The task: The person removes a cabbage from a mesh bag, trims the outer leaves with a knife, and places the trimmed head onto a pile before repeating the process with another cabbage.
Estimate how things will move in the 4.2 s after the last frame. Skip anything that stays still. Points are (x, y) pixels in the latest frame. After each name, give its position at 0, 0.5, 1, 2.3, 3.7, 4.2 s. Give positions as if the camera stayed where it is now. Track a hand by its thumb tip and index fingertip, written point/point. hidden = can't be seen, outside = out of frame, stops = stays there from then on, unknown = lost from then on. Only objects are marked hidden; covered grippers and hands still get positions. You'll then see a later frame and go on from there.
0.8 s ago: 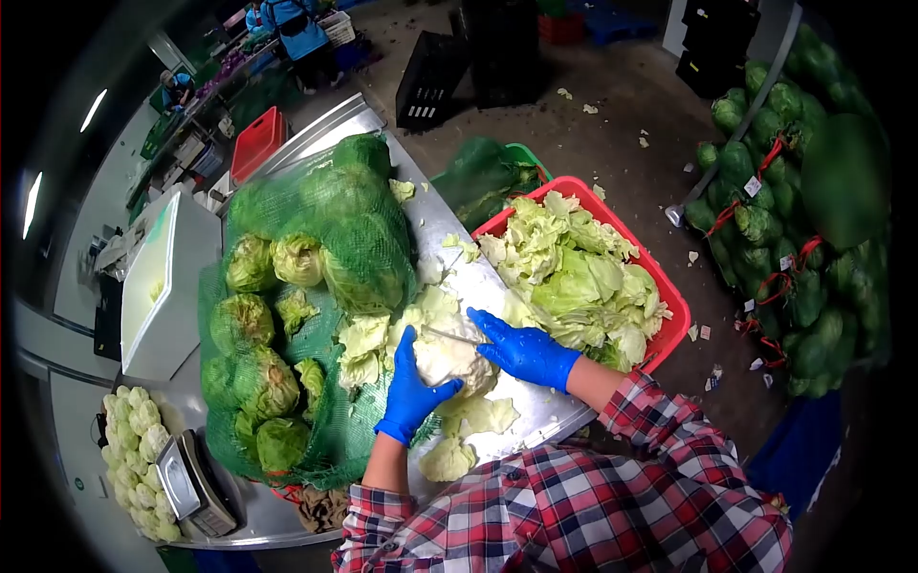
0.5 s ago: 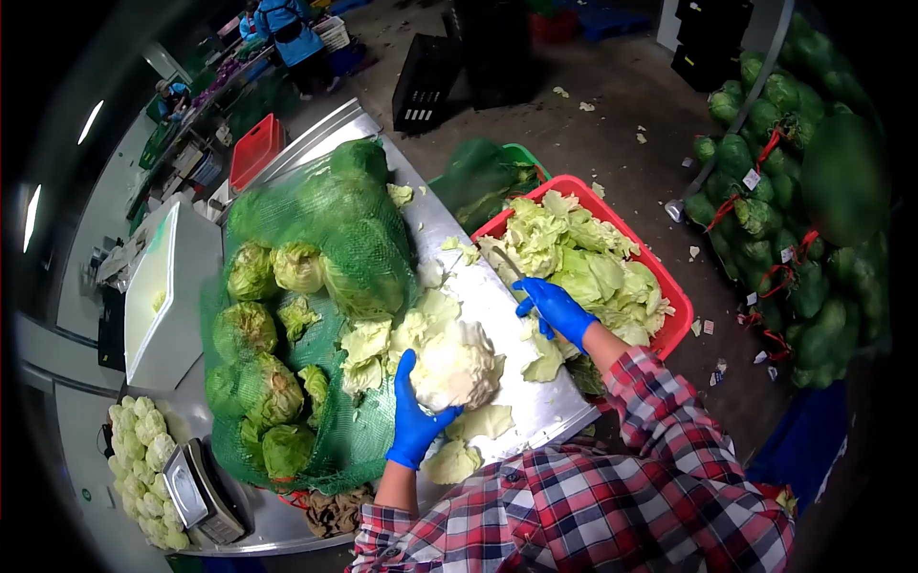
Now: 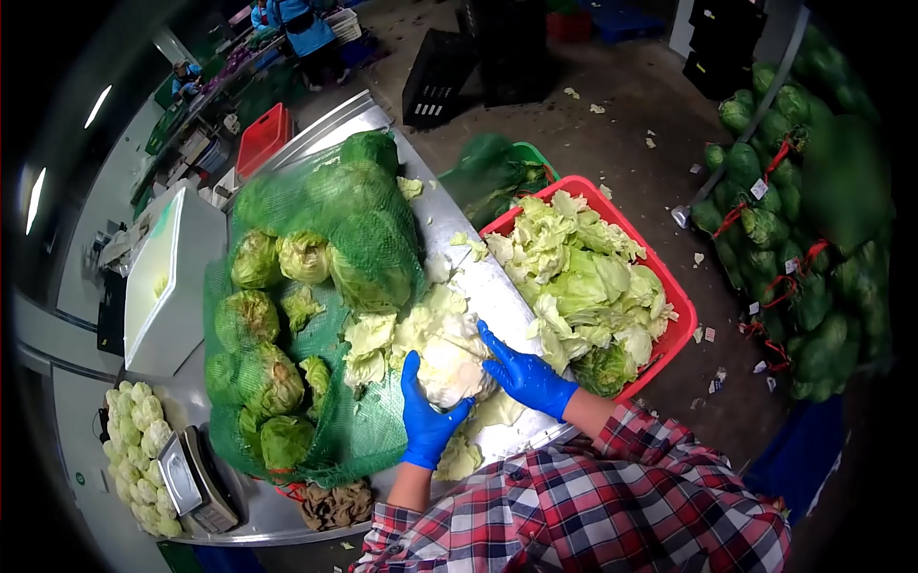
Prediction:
pale cabbage head: (450, 367) (444, 392) (408, 409) (446, 385) (449, 403) (419, 404)
small knife: (475, 329) (466, 341) hidden (448, 378) (466, 353) (474, 330)
left hand: (471, 400)/(415, 357) (474, 419)/(402, 375) (384, 394)/(387, 380) (474, 414)/(399, 377) (470, 428)/(416, 385) (412, 420)/(390, 379)
right hand: (488, 364)/(488, 325) (463, 366)/(475, 320) (479, 384)/(472, 351) (479, 388)/(470, 338) (451, 387)/(464, 359) (467, 358)/(471, 351)

